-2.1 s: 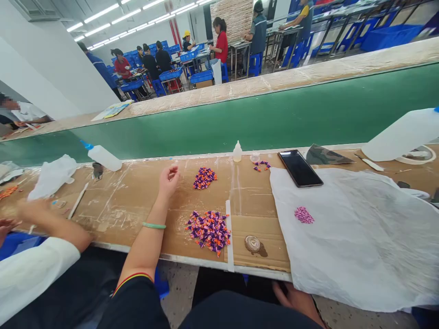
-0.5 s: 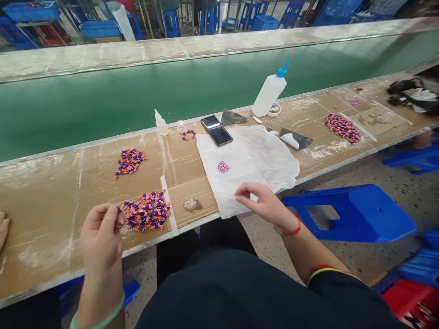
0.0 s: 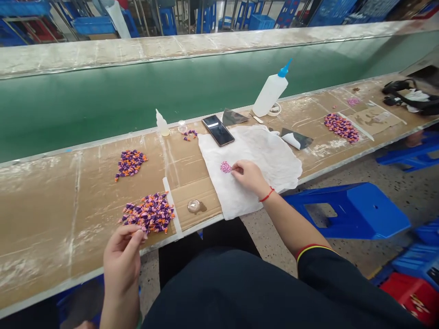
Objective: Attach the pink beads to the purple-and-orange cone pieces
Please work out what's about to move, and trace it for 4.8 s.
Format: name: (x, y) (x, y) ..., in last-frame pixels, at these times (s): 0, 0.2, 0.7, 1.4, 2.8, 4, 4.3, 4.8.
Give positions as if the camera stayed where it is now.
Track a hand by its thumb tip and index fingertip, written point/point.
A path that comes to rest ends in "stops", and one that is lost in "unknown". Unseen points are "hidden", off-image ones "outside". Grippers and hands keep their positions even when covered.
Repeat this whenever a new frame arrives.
purple-and-orange cone piece: (144, 234) (149, 236) (154, 241) (214, 232) (208, 230) (180, 276) (179, 293) (176, 274)
left hand: (142, 230)/(137, 230) (145, 233)/(143, 234) (150, 239)/(152, 243) (215, 227)/(217, 206) (206, 227)/(208, 234) (181, 266)/(184, 271) (174, 294)/(183, 286) (177, 288)/(176, 282)
right hand: (233, 172)/(232, 172) (232, 172)/(232, 173) (236, 169)/(238, 171) (214, 207)/(216, 213) (211, 218)/(210, 220) (211, 222)/(216, 232) unknown

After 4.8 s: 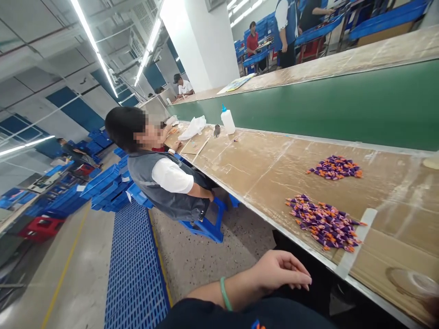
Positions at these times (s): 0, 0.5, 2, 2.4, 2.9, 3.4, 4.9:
purple-and-orange cone piece: (322, 280) (329, 269) (328, 253) (330, 255) (329, 253) (370, 264) (394, 275)
tiny pink bead: hidden hidden hidden hidden hidden (399, 273) (407, 281)
left hand: (323, 289)/(307, 281) (335, 270)/(322, 266) (334, 254)/(325, 253) (335, 255)/(328, 254) (334, 253)/(327, 252) (380, 274)/(365, 266) (400, 288)/(391, 271)

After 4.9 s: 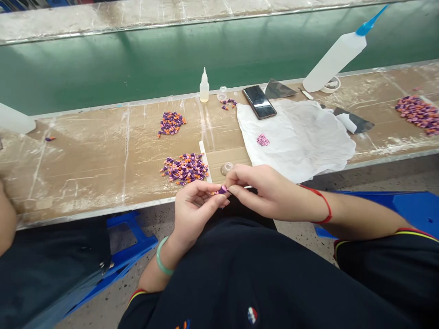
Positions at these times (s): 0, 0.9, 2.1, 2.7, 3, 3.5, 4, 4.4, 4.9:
purple-and-orange cone piece: (222, 190) (185, 162) hidden hidden hidden hidden hidden hidden hidden
purple-and-orange cone piece: hidden hidden (158, 130) (197, 165) (202, 170) (209, 176) (217, 178) (218, 179) (246, 166)
left hand: (226, 196)/(220, 190) (184, 162)/(184, 159) (165, 130)/(159, 134) (200, 163)/(192, 163) (205, 168)/(198, 169) (209, 174)/(207, 175) (216, 177)/(215, 179) (219, 175)/(218, 178) (250, 165)/(249, 169)
right hand: (232, 187)/(232, 194) (263, 146)/(262, 150) (287, 141)/(285, 142) (262, 144)/(259, 148) (261, 145)/(258, 148) (260, 145)/(259, 148) (260, 146)/(258, 147) (259, 146)/(257, 149) (258, 158)/(254, 167)

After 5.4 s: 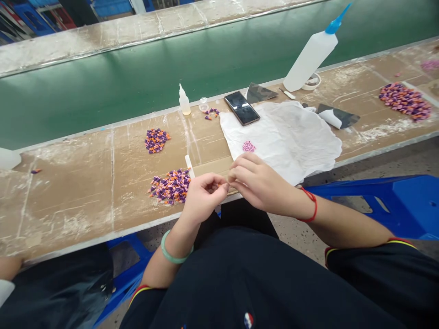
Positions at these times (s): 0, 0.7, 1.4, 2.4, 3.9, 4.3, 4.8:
purple-and-orange cone piece: (227, 187) (223, 191) (195, 198) (193, 200) (201, 197) (172, 181) hidden
tiny pink bead: hidden (226, 188) hidden (204, 192) (205, 196) hidden hidden
left hand: (231, 186)/(228, 191) (226, 189)/(222, 194) (200, 200)/(196, 197) (197, 204)/(192, 201) (206, 202)/(202, 200) (171, 181)/(171, 176) (152, 156)/(154, 156)
right hand: (234, 181)/(234, 189) (230, 187)/(233, 191) (218, 180)/(225, 182) (201, 193)/(211, 195) (210, 196)/(212, 201) (233, 165)/(230, 166) (241, 158)/(240, 160)

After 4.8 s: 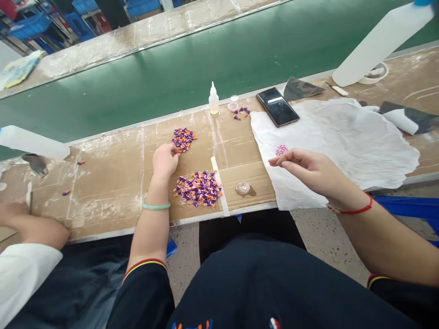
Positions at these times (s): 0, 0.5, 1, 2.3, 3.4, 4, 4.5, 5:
purple-and-orange cone piece: (176, 151) (184, 161) (208, 182) (233, 211) hidden (253, 225) (247, 222) (244, 214)
left hand: (179, 155)/(180, 154) (186, 163)/(186, 161) (210, 182)/(204, 183) (235, 209)/(233, 203) unknown
right hand: (279, 164)/(276, 167) (312, 150)/(305, 151) (290, 159)/(283, 161) unknown

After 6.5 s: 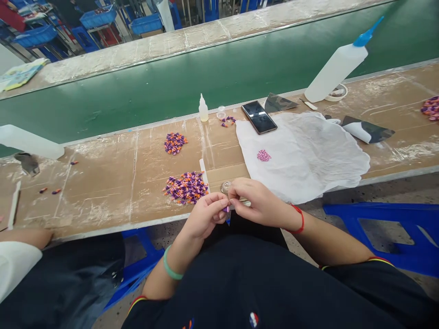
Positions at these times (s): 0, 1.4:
left hand: (233, 199)/(225, 209) (220, 200)/(220, 207)

